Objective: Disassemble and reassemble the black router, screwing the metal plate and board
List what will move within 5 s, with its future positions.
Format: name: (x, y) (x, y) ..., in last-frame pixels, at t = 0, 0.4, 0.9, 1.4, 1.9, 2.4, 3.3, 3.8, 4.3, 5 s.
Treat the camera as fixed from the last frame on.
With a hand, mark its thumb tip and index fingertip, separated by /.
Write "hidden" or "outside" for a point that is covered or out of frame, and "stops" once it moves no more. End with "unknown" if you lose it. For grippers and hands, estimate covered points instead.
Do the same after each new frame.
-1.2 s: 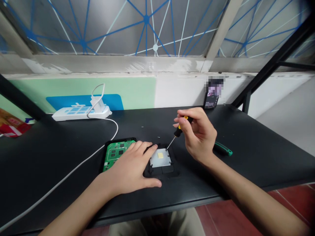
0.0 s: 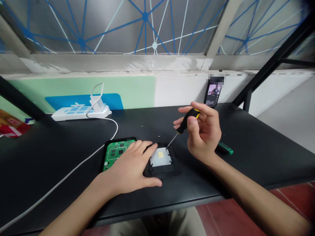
black and yellow screwdriver: (183, 127) (176, 123) (175, 122) (176, 120) (179, 119) (181, 128) (180, 138) (181, 139) (180, 141) (180, 146)
left hand: (162, 184)/(158, 146) (162, 190)/(158, 151) (163, 189)/(158, 151) (164, 161)/(161, 143) (162, 156)/(157, 142) (164, 169)/(158, 143) (161, 192)/(159, 148) stops
right hand: (190, 119)/(193, 104) (185, 117)/(189, 108) (180, 114)/(184, 109) (183, 112)/(187, 107) (186, 111)/(190, 105) (181, 119)/(184, 108) (180, 128)/(183, 116) (185, 134)/(184, 122) (181, 135)/(185, 124) (177, 136)/(186, 130)

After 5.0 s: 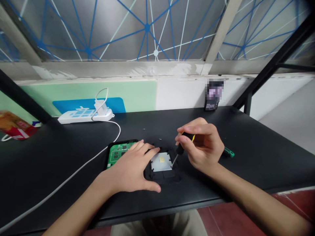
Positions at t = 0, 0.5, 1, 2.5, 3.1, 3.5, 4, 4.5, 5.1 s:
right hand: (178, 138)/(186, 132) (183, 143)/(181, 133) (185, 144)/(181, 132) (195, 138)/(184, 130) (185, 140)/(183, 134) (193, 137)/(184, 131) (185, 139)/(183, 131) (195, 136)/(187, 131) (193, 136)/(184, 130)

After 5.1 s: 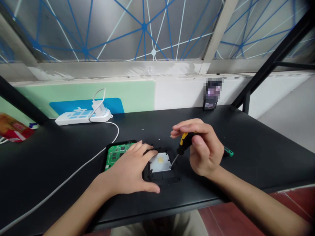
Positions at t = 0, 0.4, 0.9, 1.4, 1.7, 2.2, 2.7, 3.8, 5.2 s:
black and yellow screwdriver: (182, 147) (182, 146) (182, 146) (183, 148) (180, 148) (180, 148) (181, 148) (182, 149) (178, 130)
left hand: (161, 192)/(159, 154) (161, 193)/(159, 154) (161, 193)/(158, 154) (162, 193)/(159, 154) (162, 193)/(160, 154) (162, 192)/(159, 153) (162, 193)/(159, 154) (162, 193)/(159, 154) (157, 157)/(157, 149)
right hand: (192, 136)/(182, 130) (195, 134)/(183, 126) (195, 135)/(183, 127) (192, 140)/(183, 130) (185, 138)/(180, 129) (183, 139)/(181, 131) (185, 139)/(181, 131) (194, 143)/(184, 131) (193, 122)/(191, 114)

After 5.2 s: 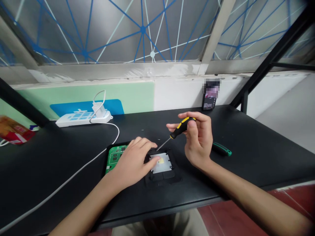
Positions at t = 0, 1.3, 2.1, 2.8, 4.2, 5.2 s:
black and yellow screwdriver: (177, 131) (182, 141) (180, 145) (176, 136) (175, 131) (165, 140)
left hand: (157, 157)/(157, 150) (163, 188)/(160, 158) (159, 195)/(159, 157) (158, 159)/(157, 163) (153, 185)/(149, 152) (167, 195)/(158, 158)
right hand: (192, 123)/(189, 116) (192, 129)/(184, 120) (187, 128)/(178, 125) (187, 118)/(184, 117) (177, 119)/(179, 115) (165, 138)/(168, 119)

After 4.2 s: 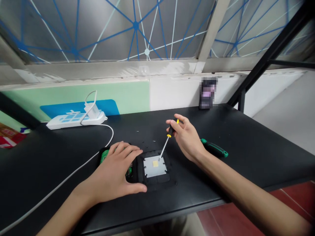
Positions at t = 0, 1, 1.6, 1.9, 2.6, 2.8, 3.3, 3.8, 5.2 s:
black and yellow screwdriver: (170, 132) (157, 144) (154, 147) (154, 151) (154, 153) (157, 154) (157, 153) (155, 152) (159, 152)
left hand: (146, 189)/(144, 155) (161, 200)/(153, 161) (160, 199)/(155, 160) (159, 198)/(153, 162) (159, 199)/(154, 159) (160, 199)/(154, 160) stops
right hand: (171, 120)/(174, 115) (157, 141)/(159, 122) (152, 142)/(151, 130) (158, 139)/(150, 133) (151, 150)/(146, 142) (164, 143)/(148, 140) (158, 147)/(152, 131) (162, 143)/(151, 130) (165, 143)/(155, 133)

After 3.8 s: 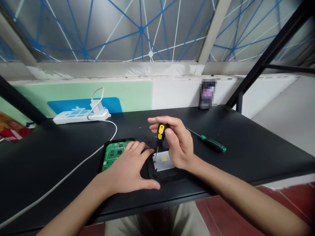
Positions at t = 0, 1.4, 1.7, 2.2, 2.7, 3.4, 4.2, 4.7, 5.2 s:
black and yellow screwdriver: (160, 139) (163, 139) (163, 139) (164, 139) (165, 138) (162, 139) (163, 139) (164, 138) (170, 131)
left hand: (163, 188)/(156, 154) (162, 188)/(158, 155) (162, 188)/(157, 155) (162, 189)/(157, 155) (162, 188)/(156, 155) (161, 187)/(157, 155) (161, 187)/(157, 155) (162, 186)/(157, 155) (158, 170)/(157, 154)
right hand: (166, 132)/(157, 119) (169, 131)/(160, 122) (163, 132)/(161, 121) (169, 130)/(162, 120) (171, 129)/(163, 118) (160, 134)/(159, 120) (163, 134)/(161, 123) (164, 134)/(162, 117) (175, 123)/(175, 109)

